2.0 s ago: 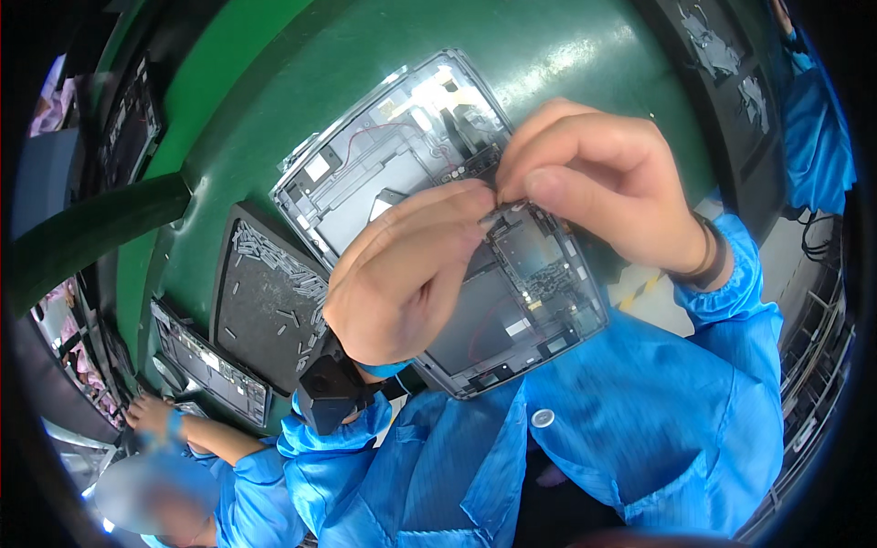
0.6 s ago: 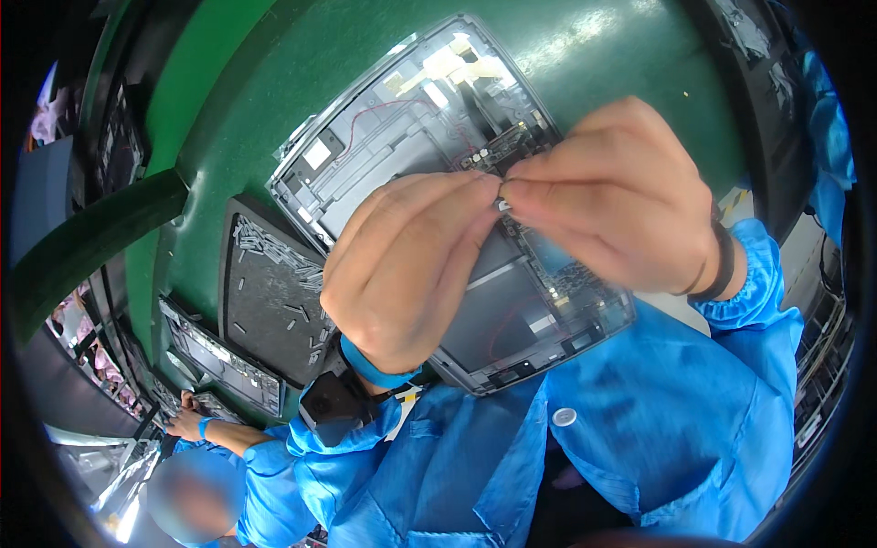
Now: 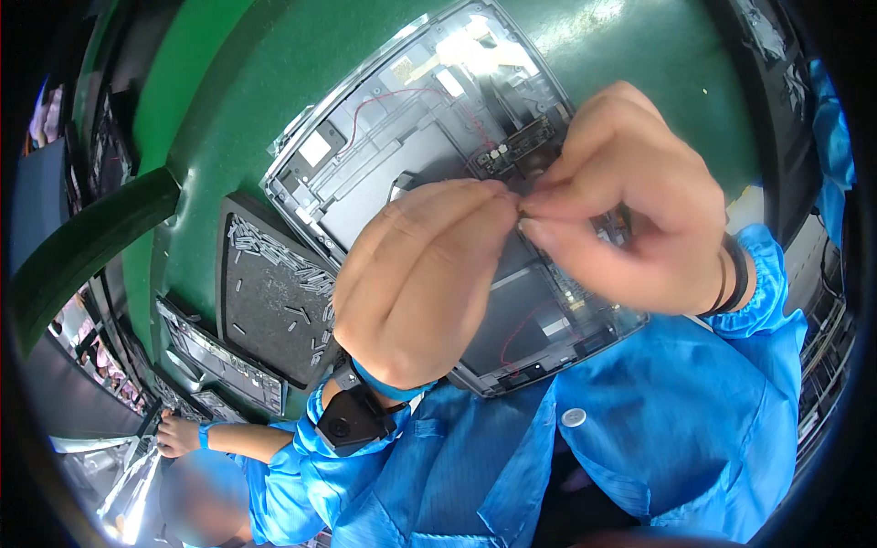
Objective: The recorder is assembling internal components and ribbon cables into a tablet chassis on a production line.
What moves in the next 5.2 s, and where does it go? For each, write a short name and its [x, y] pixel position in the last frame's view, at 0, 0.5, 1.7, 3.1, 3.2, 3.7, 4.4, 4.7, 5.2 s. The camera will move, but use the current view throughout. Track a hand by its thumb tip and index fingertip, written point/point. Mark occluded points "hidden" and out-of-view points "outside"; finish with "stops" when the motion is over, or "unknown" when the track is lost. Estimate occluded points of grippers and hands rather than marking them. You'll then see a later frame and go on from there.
flat grey ribbon cable: [521, 212] [517, 209] [510, 158] [450, 58] [453, 55] [454, 69] [474, 69] [471, 63] [473, 60]
left hand: [482, 231]/[488, 201] [472, 214]/[487, 191] [463, 149]/[460, 120] [408, 58]/[409, 33] [405, 58]/[402, 39] [429, 139]/[400, 122] [469, 126]/[461, 59] [463, 117]/[461, 48] [424, 114]/[423, 7]
right hand: [547, 221]/[544, 206] [532, 211]/[530, 197] [583, 183]/[555, 138] [540, 117]/[497, 76] [542, 119]/[497, 77] [545, 115]/[496, 76] [558, 87]/[536, 57] [557, 124]/[526, 96] [557, 129]/[503, 92]

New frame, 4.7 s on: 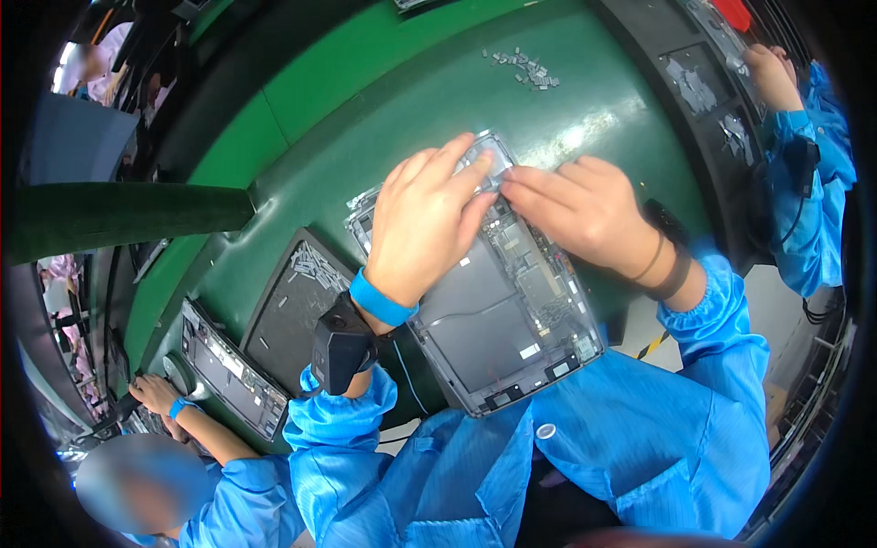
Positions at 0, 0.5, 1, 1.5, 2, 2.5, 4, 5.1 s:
open tablet chassis: [480, 277] [480, 277] [475, 278] [428, 234] [240, 72] [185, 133] stops
open tablet chassis: hidden outside outside outside outside [459, 2] [488, 285] [488, 285]
left hand: [483, 200]/[487, 157] [459, 196]/[469, 129] [433, 338]/[406, 307] [389, 290]/[389, 254] [278, 80]/[286, 84] [310, 61]/[324, 68] [482, 202]/[465, 195] [347, 332]/[337, 332]
right hand: [538, 205]/[520, 186] [539, 211]/[508, 187] [559, 277]/[550, 227] [542, 110]/[502, 73] outside [569, 6]/[555, 3] [567, 113]/[562, 101] [576, 115]/[568, 102]

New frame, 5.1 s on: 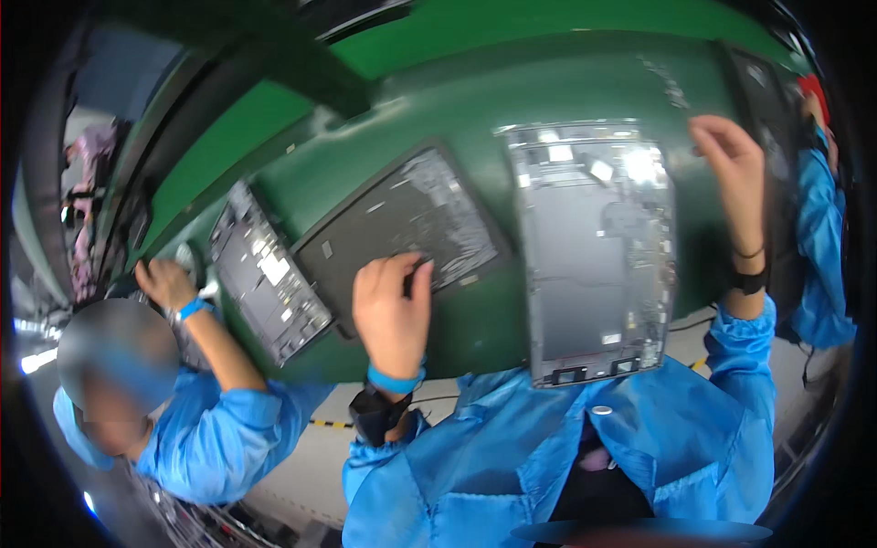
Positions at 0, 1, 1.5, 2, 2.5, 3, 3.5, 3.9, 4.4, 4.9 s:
small grey clip: [696, 148] [645, 139] [643, 152] [646, 144] [647, 140] [643, 140] [643, 140] hidden hidden hidden
thin metal bracket: [422, 260] [567, 241] [571, 242] [575, 240] [572, 243] [567, 250] [565, 251] [593, 229] [633, 230] [621, 125]
left hand: [420, 268]/[412, 264] [558, 248]/[561, 226] [555, 250]/[559, 230] [565, 253]/[564, 231] [560, 252]/[562, 230] [553, 254]/[557, 236] [553, 257]/[555, 236] [579, 238]/[568, 194] [620, 243]/[606, 194] [594, 131]/[591, 118]
right hand: [691, 133]/[685, 120] [652, 152]/[647, 141] [655, 163]/[657, 153] [654, 155]/[657, 147] [653, 153]/[648, 140] [657, 170]/[650, 137] [649, 162]/[643, 137] [669, 156]/[665, 134] [644, 232]/[640, 214] [661, 141]/[653, 128]

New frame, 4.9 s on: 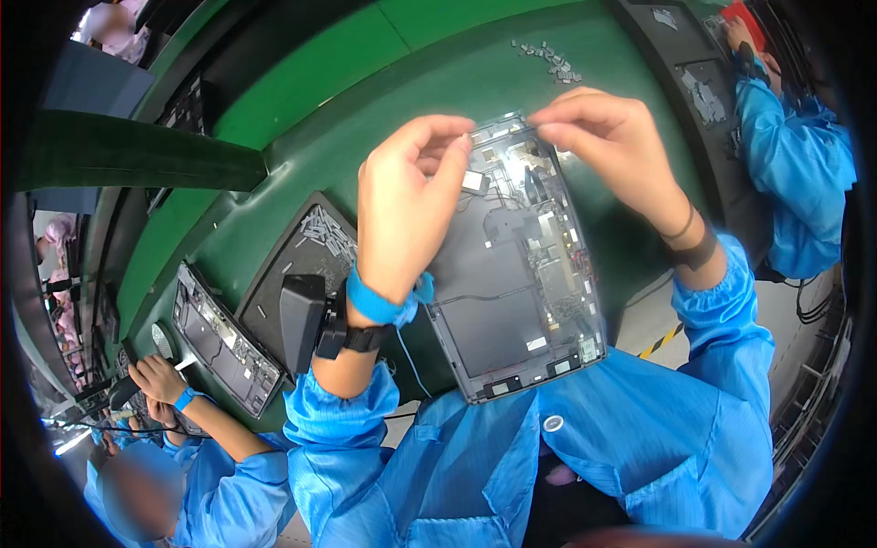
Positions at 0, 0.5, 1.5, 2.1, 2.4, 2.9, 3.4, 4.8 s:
left hand: [466, 142]/[465, 128] [489, 141]/[487, 130] [490, 154]/[489, 143] [492, 157]/[488, 149] [497, 157]/[489, 153] [498, 157]/[490, 154] [489, 242]/[480, 217] [529, 222]/[529, 205]
right hand: [546, 131]/[537, 118] [543, 145]/[539, 142] [527, 135]/[537, 134] [524, 142]/[536, 137] [529, 142]/[539, 137] [530, 140]/[537, 136] [537, 138]/[536, 131] [563, 226]/[564, 206]

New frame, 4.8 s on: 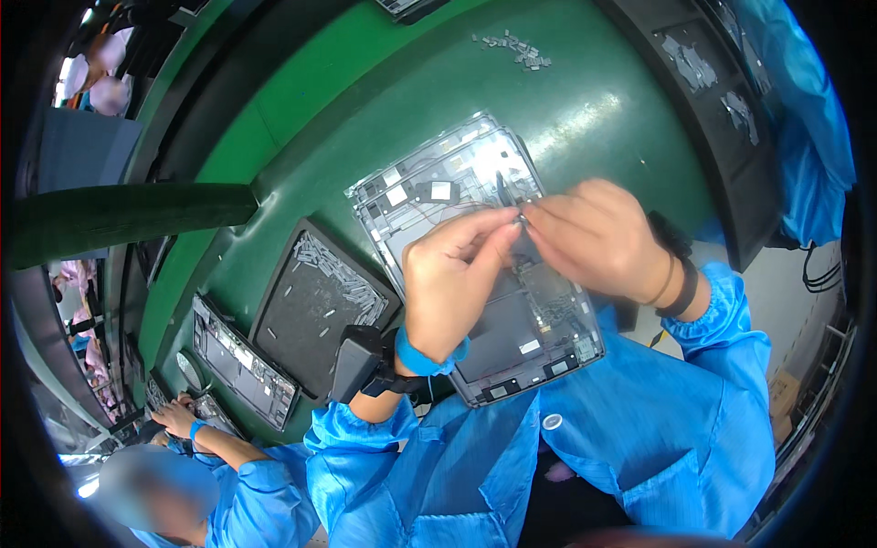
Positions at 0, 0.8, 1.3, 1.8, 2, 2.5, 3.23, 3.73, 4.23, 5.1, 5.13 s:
open tablet chassis: [480, 271] [480, 271] [480, 271] [480, 271] [480, 271] [480, 274] [417, 265] [269, 86] [264, 51] [153, 141] [153, 141]
open tablet chassis: [411, 7] [411, 7] [411, 7] [411, 7] [411, 7] [411, 7] [411, 7] outside outside [456, 279] [460, 285]
flat grey ribbon cable: [510, 199] [502, 169] [493, 156] [492, 156] [496, 157] hidden hidden hidden hidden hidden hidden
left hand: [507, 227]/[506, 209] [438, 135]/[440, 122] [468, 149]/[469, 131] [469, 152]/[470, 136] [471, 147]/[473, 134] [435, 332]/[413, 300] [404, 322]/[400, 272] [284, 129]/[291, 122] [278, 52]/[280, 59] [416, 286]/[394, 240] [421, 287]/[400, 241]
right hand: [543, 228]/[538, 208] [557, 205]/[534, 180] [533, 186]/[523, 169] [537, 200]/[514, 174] [542, 204]/[515, 172] [558, 273]/[558, 205] [512, 124]/[486, 66] outside outside [646, 219]/[649, 164] [631, 212]/[628, 163]

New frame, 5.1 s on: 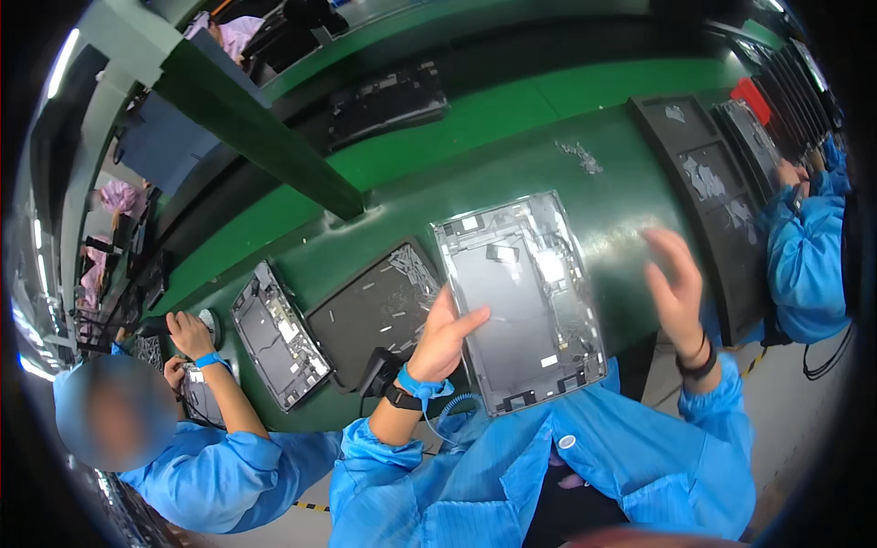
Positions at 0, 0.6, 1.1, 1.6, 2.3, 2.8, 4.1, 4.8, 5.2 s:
small grey clip: hidden hidden [584, 168] [602, 169] [561, 202] [563, 203] hidden hidden hidden
thin metal bracket: hidden hidden hidden [409, 310] [502, 300] [505, 293] [544, 208] stops
left hand: [489, 300]/[478, 268] [461, 335]/[457, 304] [386, 333]/[388, 325] [403, 320]/[400, 310] [490, 306]/[490, 293] [493, 302]/[496, 286] [531, 213]/[531, 207] [531, 218]/[530, 211] [530, 220]/[528, 215]
right hand: [647, 269]/[648, 235] [581, 279]/[568, 250] [594, 175]/[593, 168] [606, 175]/[604, 166] [566, 211]/[564, 202] [570, 211]/[566, 200] [559, 212]/[568, 210] stops

